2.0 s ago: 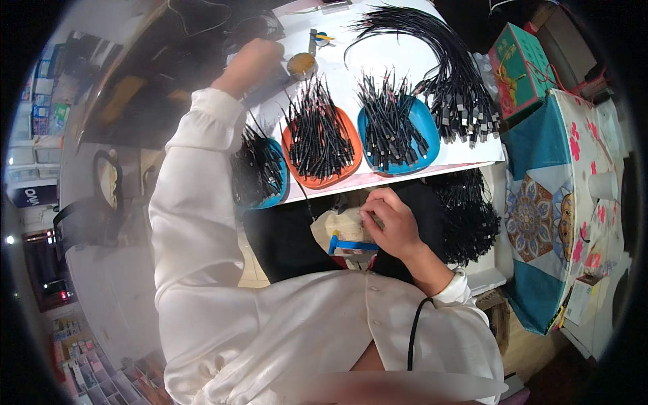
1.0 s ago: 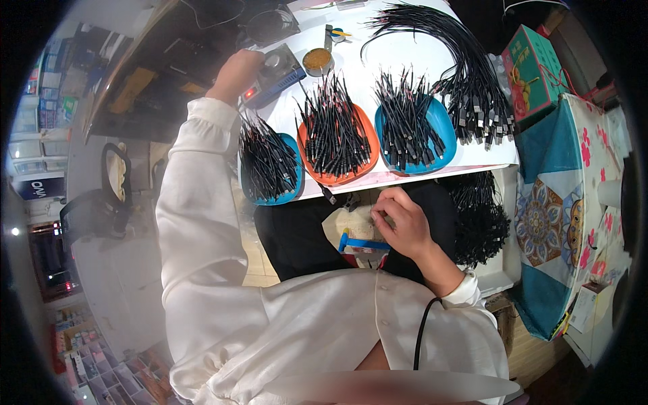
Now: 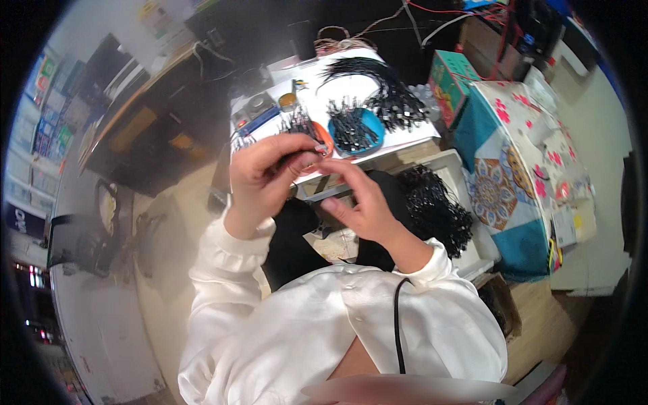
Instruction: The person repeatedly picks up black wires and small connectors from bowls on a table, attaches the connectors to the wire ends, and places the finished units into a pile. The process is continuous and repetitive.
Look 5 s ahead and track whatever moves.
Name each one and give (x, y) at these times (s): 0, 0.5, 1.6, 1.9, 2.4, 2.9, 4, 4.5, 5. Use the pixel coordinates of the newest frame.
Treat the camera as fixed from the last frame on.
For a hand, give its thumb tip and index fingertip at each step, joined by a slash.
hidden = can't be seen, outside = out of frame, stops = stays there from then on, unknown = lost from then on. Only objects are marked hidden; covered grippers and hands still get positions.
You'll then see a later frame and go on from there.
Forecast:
black multi-head USB cable: (304, 162) (407, 204) (424, 198) hidden hidden hidden hidden hidden hidden
bunch of black connector cables: hidden hidden hidden hidden (248, 163) (272, 173) (316, 177) (314, 189) (319, 204)
short black connector cable: hidden hidden hidden hidden hidden hidden (356, 122) (350, 158) (352, 174)
left hand: (308, 156)/(310, 144) (405, 172)/(416, 171) (271, 202)/(273, 197) (256, 166)/(253, 165) (253, 154)/(251, 159) (268, 160)/(277, 159) (312, 166)/(321, 166) (313, 177)/(324, 181) (319, 194)/(327, 196)
right hand: (327, 205)/(327, 169) (397, 227)/(399, 218) (418, 195)/(422, 197) (421, 182)/(419, 182) (321, 138)/(328, 137) (315, 152)/(318, 154) (355, 122)/(361, 124) (328, 168)/(326, 163) (333, 184)/(337, 185)

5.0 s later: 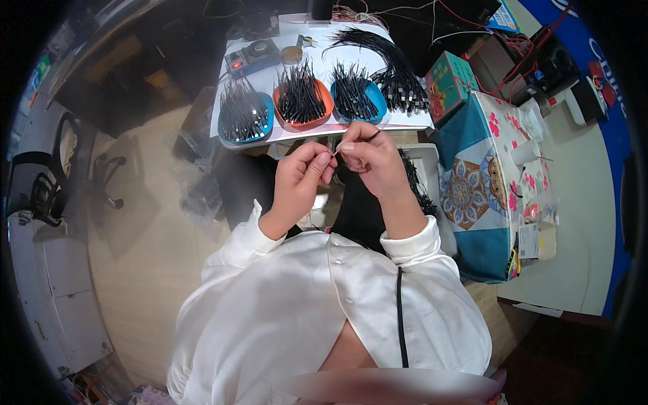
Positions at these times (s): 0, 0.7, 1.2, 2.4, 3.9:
bunch of black connector cables: (322, 164) (324, 173) (334, 160) (267, 161) (326, 159)
short black connector cable: (367, 140) (364, 153) (449, 155) hidden hidden
short black connector cable: hidden hidden hidden (314, 96) (335, 154)
left hand: (326, 153)/(332, 157) (326, 161)/(334, 173) (310, 144)/(317, 149) (266, 148)/(273, 149) (327, 154)/(329, 153)
right hand: (345, 145)/(348, 148) (342, 159)/(338, 154) (438, 152)/(436, 152) (313, 101)/(320, 102) (335, 159)/(342, 158)

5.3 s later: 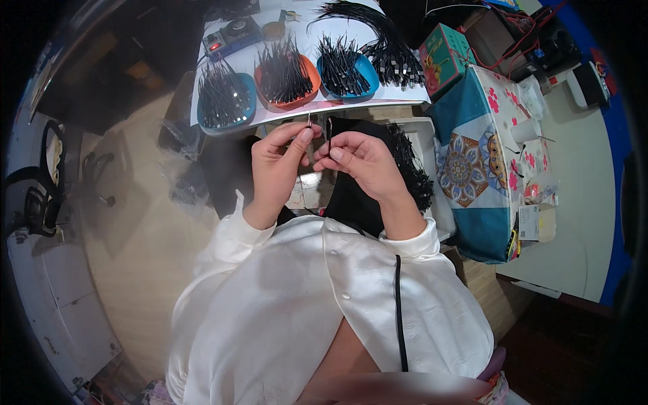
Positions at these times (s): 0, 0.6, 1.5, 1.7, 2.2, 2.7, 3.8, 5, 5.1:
bunch of black connector cables: (308, 137) (324, 141) (338, 136) (335, 138) (315, 139) (335, 129) (317, 184) (322, 190) (320, 190)
left hand: (307, 132)/(315, 127) (323, 134)/(328, 126) (334, 133)/(343, 140) (334, 141)/(340, 144) (320, 124)/(328, 130) (337, 97)/(348, 102) (317, 180)/(326, 173) (324, 182)/(335, 176) (321, 181)/(332, 175)
right hand: (333, 150)/(323, 143) (336, 145)/(336, 139) (344, 123)/(339, 123) (343, 123)/(336, 128) (382, 52)/(389, 55) (342, 167)/(349, 166) (331, 175)/(331, 168) (337, 181)/(339, 171) (339, 180)/(342, 172)

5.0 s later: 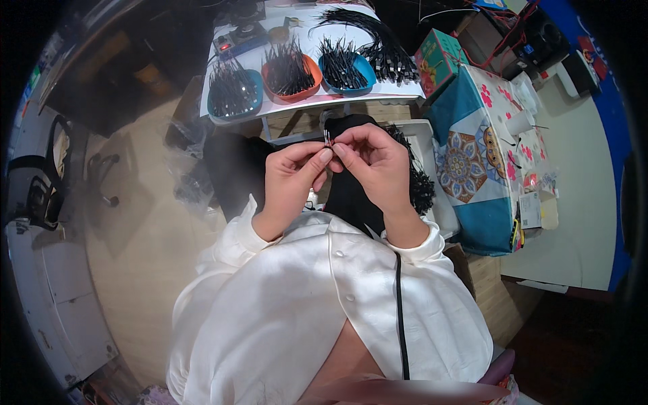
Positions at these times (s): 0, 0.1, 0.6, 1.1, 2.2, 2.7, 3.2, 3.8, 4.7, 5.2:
bunch of black connector cables: (324, 160) (322, 159) (323, 163) (329, 176) (328, 167) (321, 171) (307, 180) (320, 180) (325, 189) (313, 186)
left hand: (326, 152)/(336, 147) (323, 150)/(334, 146) (322, 154)/(331, 146) (329, 172)/(339, 176) (334, 162)/(341, 167) (329, 161)/(336, 167) (316, 170)/(324, 176) (327, 181)/(329, 189) (329, 190)/(332, 186) (317, 185)/(321, 182)
right hand: (338, 151)/(340, 142) (340, 150)/(343, 142) (340, 150)/(337, 142) (344, 167)/(339, 153) (335, 151)/(336, 144) (328, 150)/(340, 159) (368, 129)/(364, 130) (346, 180)/(345, 173) (345, 188)/(343, 180) (345, 178)/(345, 168)

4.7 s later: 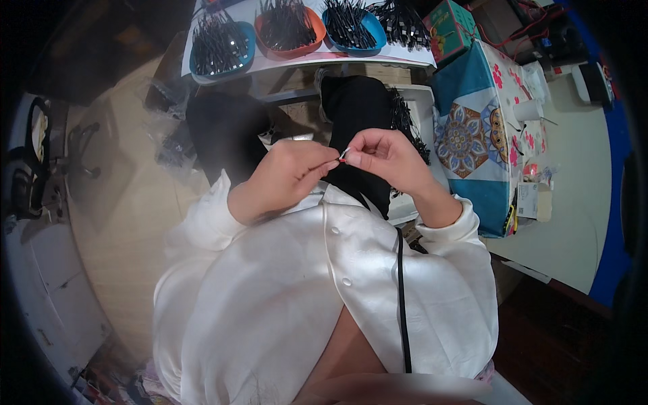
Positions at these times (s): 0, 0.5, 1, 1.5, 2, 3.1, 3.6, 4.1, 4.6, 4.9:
bunch of black connector cables: (326, 162) (314, 160) (302, 172) (312, 158) (310, 168) (317, 152) (309, 138) (250, 23) (225, 27) (226, 29)
left hand: (331, 165)/(335, 160) (318, 159)/(323, 155) (303, 154)/(311, 150) (317, 160)/(324, 155) (316, 150)/(325, 149) (321, 154)/(329, 151) (317, 143)/(320, 141) (276, 15)/(277, 13) outside outside
right hand: (350, 162)/(348, 153) (351, 152)/(353, 142) (333, 156)/(332, 141) (334, 150)/(328, 153) (340, 149)/(341, 141) (339, 155)/(344, 148) (338, 152)/(338, 134) (345, 76)/(347, 61) (322, 90)/(315, 75) (320, 92)/(313, 78)

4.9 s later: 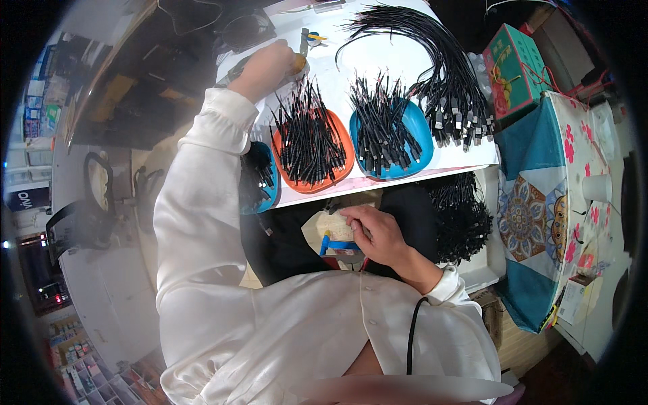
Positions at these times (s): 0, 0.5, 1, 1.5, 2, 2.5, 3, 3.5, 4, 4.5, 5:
bunch of black connector cables: (253, 127) (225, 140) (226, 141) (227, 138) (219, 184) (380, 289) (503, 252) (490, 207) (444, 186) hidden hidden
left hand: (286, 68)/(286, 63) (243, 62)/(241, 56) (235, 74)/(235, 69) (236, 72)/(236, 68) (227, 100)/(221, 93) (387, 302)/(397, 267) (311, 252)/(318, 243) (287, 224)/(292, 216) (255, 198)/(255, 192) (254, 138)/(251, 142) (220, 183)/(226, 179)
right hand: (355, 224)/(345, 212) (354, 224)/(348, 219) (349, 225)/(344, 220) (351, 225)/(346, 221) (352, 230)/(346, 221) (395, 294)/(386, 275) (504, 257)/(496, 254) (487, 207)/(488, 209) (438, 184)/(442, 186) (421, 202)/(425, 202) (331, 127)/(342, 123)

